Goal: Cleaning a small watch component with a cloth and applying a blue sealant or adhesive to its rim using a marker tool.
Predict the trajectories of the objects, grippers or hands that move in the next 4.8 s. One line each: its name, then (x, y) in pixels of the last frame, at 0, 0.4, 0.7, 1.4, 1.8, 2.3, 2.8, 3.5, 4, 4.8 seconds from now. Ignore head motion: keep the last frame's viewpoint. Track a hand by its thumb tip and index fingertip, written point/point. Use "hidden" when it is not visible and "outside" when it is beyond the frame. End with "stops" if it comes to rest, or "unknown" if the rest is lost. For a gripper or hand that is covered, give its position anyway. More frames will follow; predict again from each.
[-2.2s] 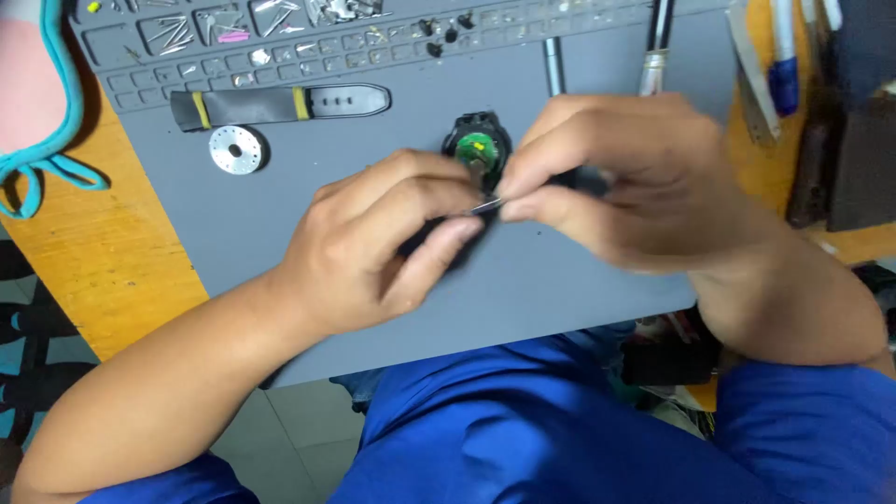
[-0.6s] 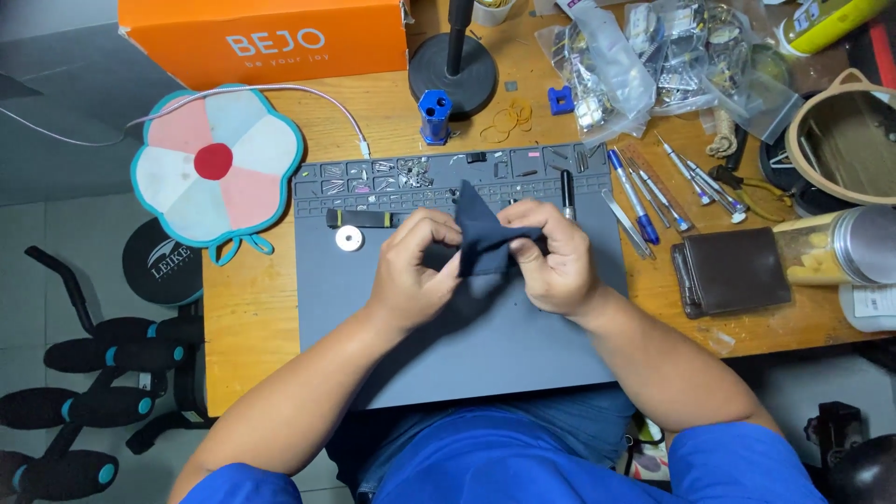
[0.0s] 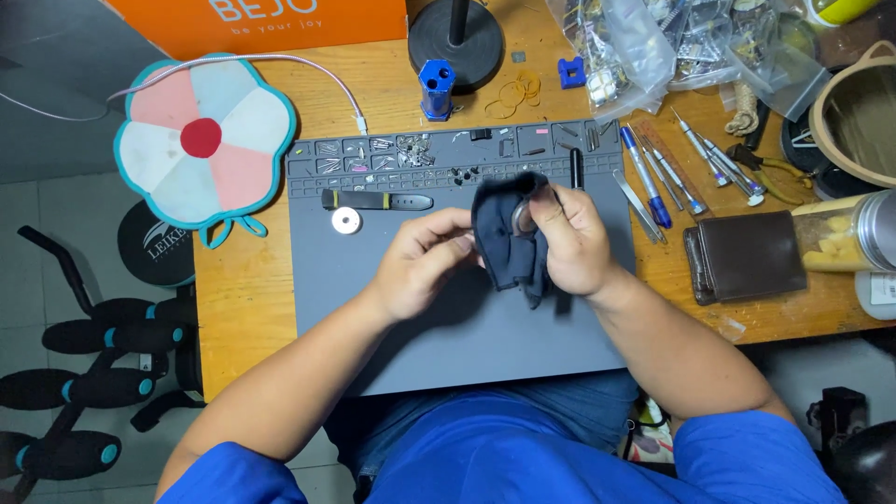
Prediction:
round metal watch case back: (522, 218) hidden hidden hidden (482, 208) (469, 214) (470, 228) hidden hidden hidden
dark navy cleaning cloth: (507, 235) (488, 247) (479, 232) (480, 217) (489, 202) (480, 204) (474, 226) (474, 215) (478, 221) (519, 189)
left hand: (470, 238)/(493, 225) (474, 226)/(471, 234) (467, 214)/(469, 223) (463, 207)/(467, 201) (458, 212)/(460, 216) (448, 217)/(465, 201) (452, 223)/(464, 209) (465, 227)/(460, 223) (474, 239)/(480, 242) outside
right hand: (532, 184)/(515, 225) (493, 241)/(491, 201) (488, 232)/(479, 230) (509, 208)/(490, 201) (556, 185)/(494, 232) (494, 247)/(513, 150) (538, 201)/(507, 171) (539, 227)/(503, 223) (494, 241)/(504, 212) (522, 200)/(521, 193)

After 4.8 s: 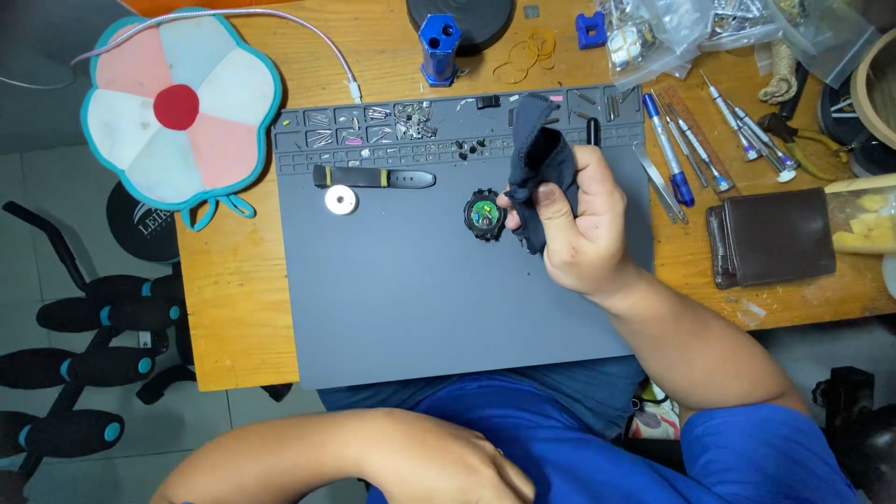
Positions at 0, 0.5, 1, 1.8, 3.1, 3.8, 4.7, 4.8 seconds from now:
dark navy cleaning cloth: (538, 168) (529, 176) (513, 194) (514, 192) (522, 198) (499, 201) (496, 196) (492, 193)
right hand: (541, 181)/(539, 172) (539, 179)/(524, 182) (507, 195)/(511, 209) (521, 191)/(520, 214) (522, 182)/(536, 199) (488, 213)/(510, 216) (521, 177)/(502, 202) (516, 187)/(505, 189)

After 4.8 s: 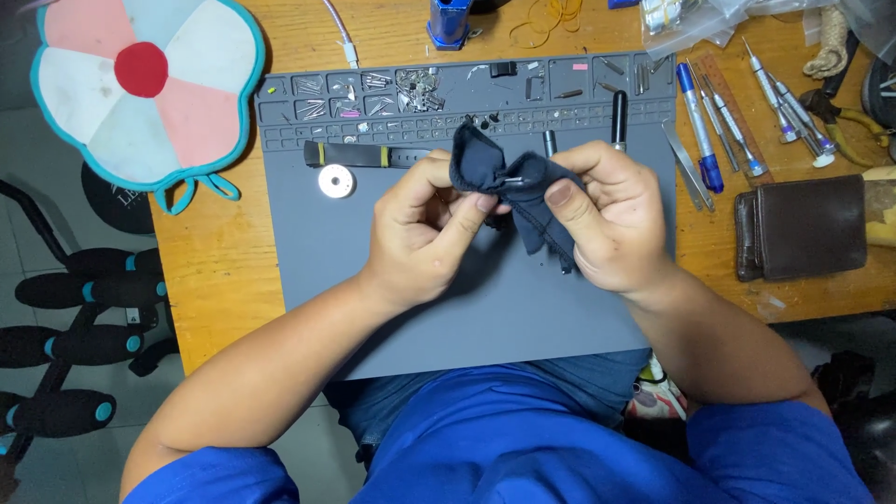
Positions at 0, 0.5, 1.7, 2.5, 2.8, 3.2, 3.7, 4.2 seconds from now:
round metal watch case back: (512, 181) (516, 219) hidden (539, 160) (526, 175) (509, 195) (501, 200) (500, 206)
dark navy cleaning cloth: (515, 185) (512, 197) (527, 204) (531, 180) (506, 180) (525, 170) (521, 152) (570, 162)
left hand: (487, 193)/(483, 192) (483, 195)/(476, 207) (503, 208)/(488, 233) (484, 216)/(483, 196) (473, 221)/(487, 209) (485, 207)/(505, 187) (499, 216)/(513, 187) (502, 236)/(503, 187)
right hand: (544, 179)/(530, 181) (553, 185)/(548, 175) (549, 189)/(542, 204) (549, 169)/(532, 177) (548, 184)/(543, 178) (539, 197)/(541, 181) (549, 178)/(526, 201) (624, 161)/(635, 152)

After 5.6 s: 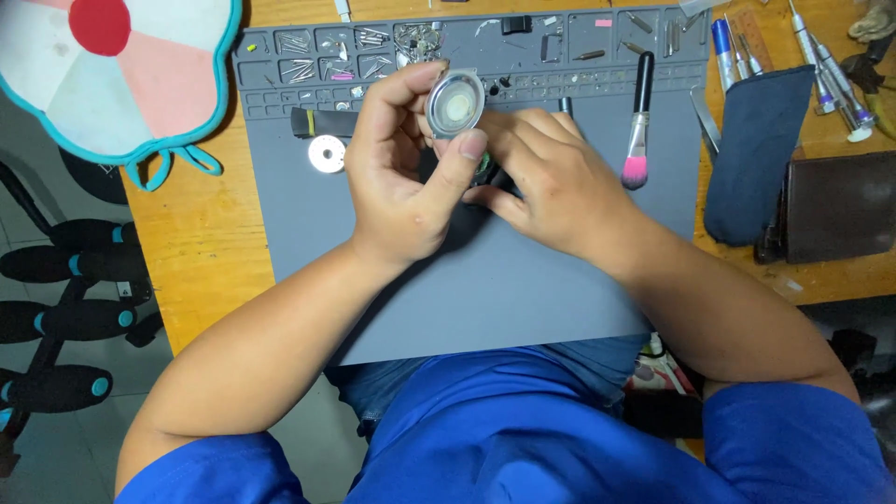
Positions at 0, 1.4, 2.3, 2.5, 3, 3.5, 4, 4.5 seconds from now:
round metal watch case back: (455, 105) (536, 194) (559, 214) (560, 218) (550, 217) (517, 181) (562, 220) (544, 197)
blue and silver marker: (724, 53) hidden (742, 60) hidden hidden hidden hidden hidden
blue marker cap: hidden hidden hidden (593, 123) (627, 101) (570, 171) (655, 63) (632, 141)
black watch body with green circuit: (482, 165) (469, 143) stops
slim grey metal screwdriver: (566, 106) (566, 106) (566, 106) (597, 166) (658, 221) (645, 188) stops
left hand: (476, 139)/(440, 74) (546, 226)/(532, 175) (565, 251)/(559, 193) (565, 254)/(558, 195) (558, 253)/(541, 185) (535, 221)/(503, 153) (566, 251)/(559, 197) (550, 224)/(537, 175)
right hand: (467, 194)/(460, 133) (764, 65)/(786, 111) (672, 98)/(667, 86) (565, 163)/(582, 121) (623, 128)/(630, 108) (553, 205)/(563, 170) (617, 59)/(624, 60) (678, 53)/(649, 63)

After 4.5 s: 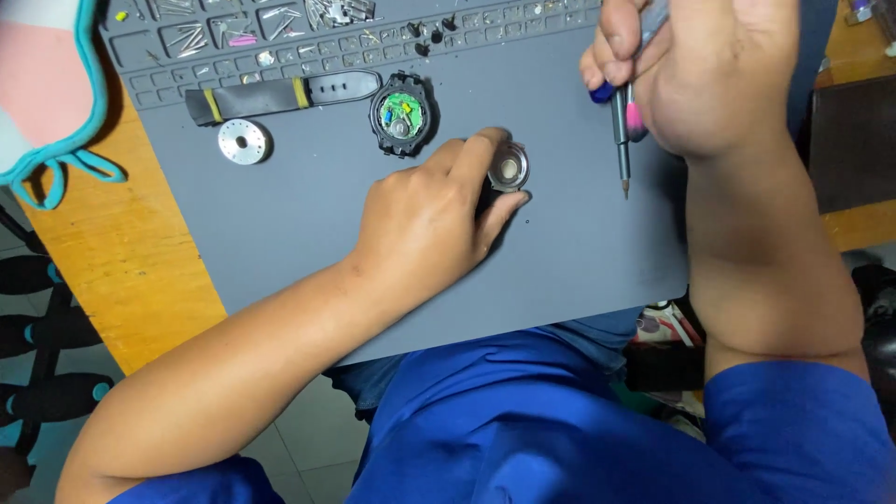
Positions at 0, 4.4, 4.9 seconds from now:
round metal watch case back: (508, 167) outside (498, 125)
blue and silver marker: hidden outside (611, 26)
blue marker cap: (602, 92) (565, 90) (565, 90)
left hand: (518, 199)/(496, 141) outside/(428, 468) (513, 177)/(471, 80)
right hand: outside outside (536, 106)/(601, 64)

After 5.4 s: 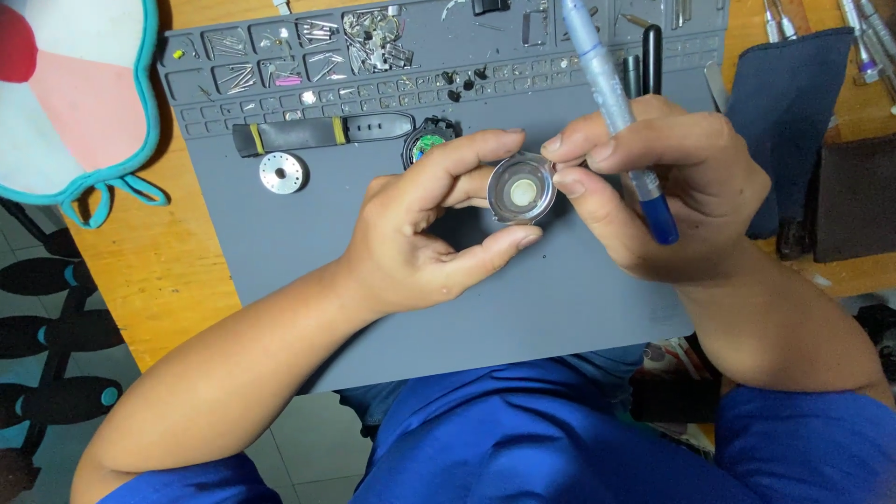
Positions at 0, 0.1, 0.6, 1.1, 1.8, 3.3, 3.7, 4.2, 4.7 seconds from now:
round metal watch case back: (521, 190) (520, 184) (527, 204) (514, 185) (491, 160) (516, 179) stops
blue and silver marker: (617, 115) (620, 118) (607, 134) (658, 149) (619, 235) (661, 225) (666, 211) (671, 211) (665, 220)
left hand: (533, 236)/(505, 133) (530, 233)/(501, 127) (537, 264)/(516, 148) (523, 238)/(507, 135) (509, 209)/(471, 117) (521, 212)/(500, 144) (521, 210)/(508, 150) stops
right hand: (562, 166)/(610, 155) (561, 164)/(607, 154) (558, 181)/(588, 175) (606, 198)/(628, 169) (586, 245)/(595, 204) (618, 252)/(603, 196) (623, 232)/(608, 187) (603, 233)/(597, 178) (599, 238)/(594, 174)

